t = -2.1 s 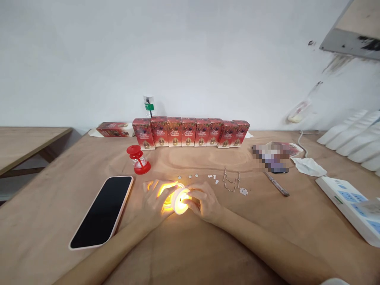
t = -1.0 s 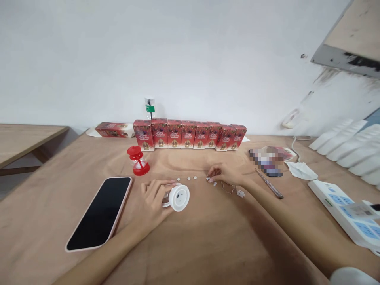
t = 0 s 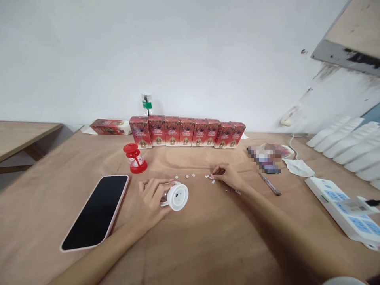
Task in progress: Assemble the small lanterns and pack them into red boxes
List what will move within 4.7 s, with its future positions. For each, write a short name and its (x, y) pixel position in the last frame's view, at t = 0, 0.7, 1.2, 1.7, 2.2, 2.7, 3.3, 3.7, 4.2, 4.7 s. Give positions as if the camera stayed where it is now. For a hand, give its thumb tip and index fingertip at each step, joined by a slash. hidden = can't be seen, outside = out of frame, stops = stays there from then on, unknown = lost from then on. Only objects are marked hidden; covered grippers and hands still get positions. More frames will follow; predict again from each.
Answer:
white lantern: (175, 196) (175, 196) (175, 196) (174, 195) (173, 196) (174, 195) (174, 197) (175, 200) (163, 191) (165, 192)
wire lantern handle: (225, 177) (225, 177) (225, 177) (225, 177) (225, 177) (225, 177) (225, 177) (225, 177) (225, 177) (213, 177)
small white plastic tab: (211, 177) (211, 178) (186, 193) (179, 190) (177, 193) (177, 195) hidden hidden hidden hidden
left hand: (176, 194)/(175, 188) (176, 195)/(175, 188) (175, 195)/(173, 188) (173, 194)/(169, 191) (175, 196)/(170, 191) (175, 194)/(169, 192) (175, 195)/(170, 192) (174, 199)/(172, 193) (169, 190)/(164, 179) (171, 191)/(165, 181)
right hand: (208, 176)/(213, 176) (209, 177)/(213, 178) (192, 189)/(187, 193) (184, 191)/(185, 191) (184, 192)/(186, 193) (183, 195)/(184, 196) (177, 196)/(185, 189) (178, 203)/(180, 191) (230, 188)/(232, 189) (229, 193)/(226, 191)

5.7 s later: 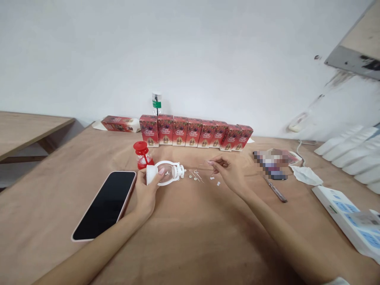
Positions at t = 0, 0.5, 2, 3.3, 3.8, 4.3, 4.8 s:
white lantern: (165, 173) (166, 173) (167, 176) (186, 186) (184, 202) stops
red lantern box: (119, 124) (119, 124) (119, 124) (119, 124) (119, 124) (124, 124) (96, 108)
wire lantern handle: (203, 169) (203, 170) (192, 172) (199, 178) (182, 212) stops
wire lantern handle: (198, 175) hidden hidden hidden (191, 168) stops
left hand: (163, 170)/(155, 170) (158, 168)/(156, 166) (161, 169)/(164, 168) (188, 202)/(177, 186) (164, 221)/(167, 200) (130, 131)/(134, 121) (117, 118)/(92, 99)
right hand: (207, 165)/(206, 170) (204, 163)/(205, 167) (193, 167)/(195, 172) (207, 160)/(208, 168) (184, 219)/(194, 225) (200, 223)/(212, 229) (213, 165)/(218, 172)

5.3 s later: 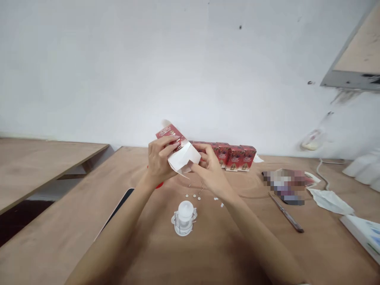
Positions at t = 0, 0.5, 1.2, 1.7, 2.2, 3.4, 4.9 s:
red lantern box: (177, 147) (188, 135) (191, 150) (190, 166) (184, 157) (183, 165) (177, 156)
left hand: (185, 158)/(180, 146) (190, 163)/(182, 135) (183, 159)/(189, 144) (195, 183)/(199, 164) (192, 169)/(190, 151) (194, 173)/(188, 155) (188, 163)/(179, 142)
right hand: (188, 164)/(192, 148) (196, 162)/(194, 143) (214, 151)/(203, 148) (210, 153)/(201, 176) (205, 155)/(206, 152) (191, 163)/(198, 150) (181, 170)/(183, 146)

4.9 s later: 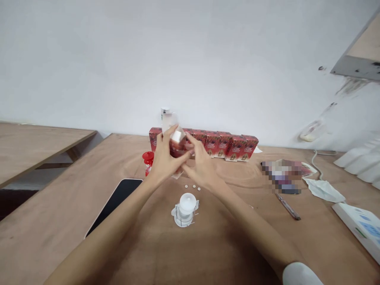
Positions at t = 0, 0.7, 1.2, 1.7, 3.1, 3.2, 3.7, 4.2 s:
white lantern: (186, 210) (183, 205) (196, 153) (193, 159) hidden hidden hidden hidden
red lantern box: (177, 144) (179, 173) (186, 180) (187, 181) (189, 179) (188, 178) (195, 176) (276, 141)
left hand: (189, 152)/(179, 128) (186, 185)/(177, 163) (190, 186)/(177, 162) (191, 186)/(179, 161) (188, 185)/(184, 158) (188, 184)/(177, 156) (193, 200)/(190, 172) (193, 202)/(190, 180)
right hand: (181, 159)/(184, 133) (183, 229)/(184, 194) (196, 153)/(209, 130) (188, 171)/(190, 147) (192, 156)/(184, 152) (190, 162)/(184, 158) (197, 181)/(192, 156) (284, 141)/(278, 132)

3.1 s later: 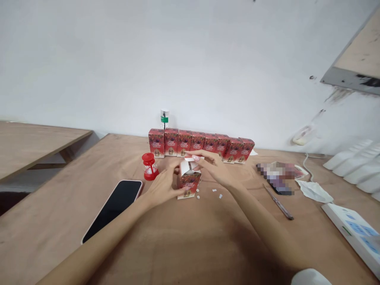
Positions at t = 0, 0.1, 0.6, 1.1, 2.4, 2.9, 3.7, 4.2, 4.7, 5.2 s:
red lantern: (150, 166) (150, 166) (150, 166) (150, 166) (150, 166) (165, 163) (184, 194) (180, 193) (176, 199) (177, 200)
red lantern box: (189, 180) (188, 180) (194, 177) (271, 143) hidden hidden hidden hidden hidden hidden
silver button battery: (198, 197) (198, 197) (198, 197) (198, 197) hidden (202, 197) (195, 184) (176, 188) (172, 197) (170, 200)
left hand: (188, 186)/(183, 160) (188, 185)/(176, 157) (192, 201)/(189, 173) (192, 203)/(188, 181) (160, 179)/(172, 171) (167, 163)/(171, 162) (184, 202)/(182, 185) (182, 202)/(178, 189) (185, 201)/(177, 192) (185, 201)/(180, 184)
right hand: (193, 157)/(184, 153) (190, 163)/(184, 159) (197, 182)/(192, 158) (278, 144)/(272, 135) (196, 206)/(195, 185) (196, 198)/(201, 194) (199, 182)/(198, 192) (189, 191)/(189, 188) (185, 193)/(186, 196) (184, 199)/(183, 201)

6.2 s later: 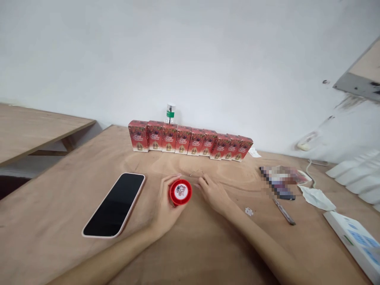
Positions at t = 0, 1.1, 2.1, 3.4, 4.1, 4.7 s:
silver button battery: (199, 183) (196, 185) (183, 187) hidden hidden hidden
white battery cover: (249, 211) (249, 211) (249, 211) (247, 207) (196, 195) (190, 195)
right hand: (197, 185)/(198, 187) (196, 183)/(200, 181) (188, 187)/(186, 191) (244, 207)/(250, 210) (197, 195)/(198, 193) (194, 196)/(187, 195)

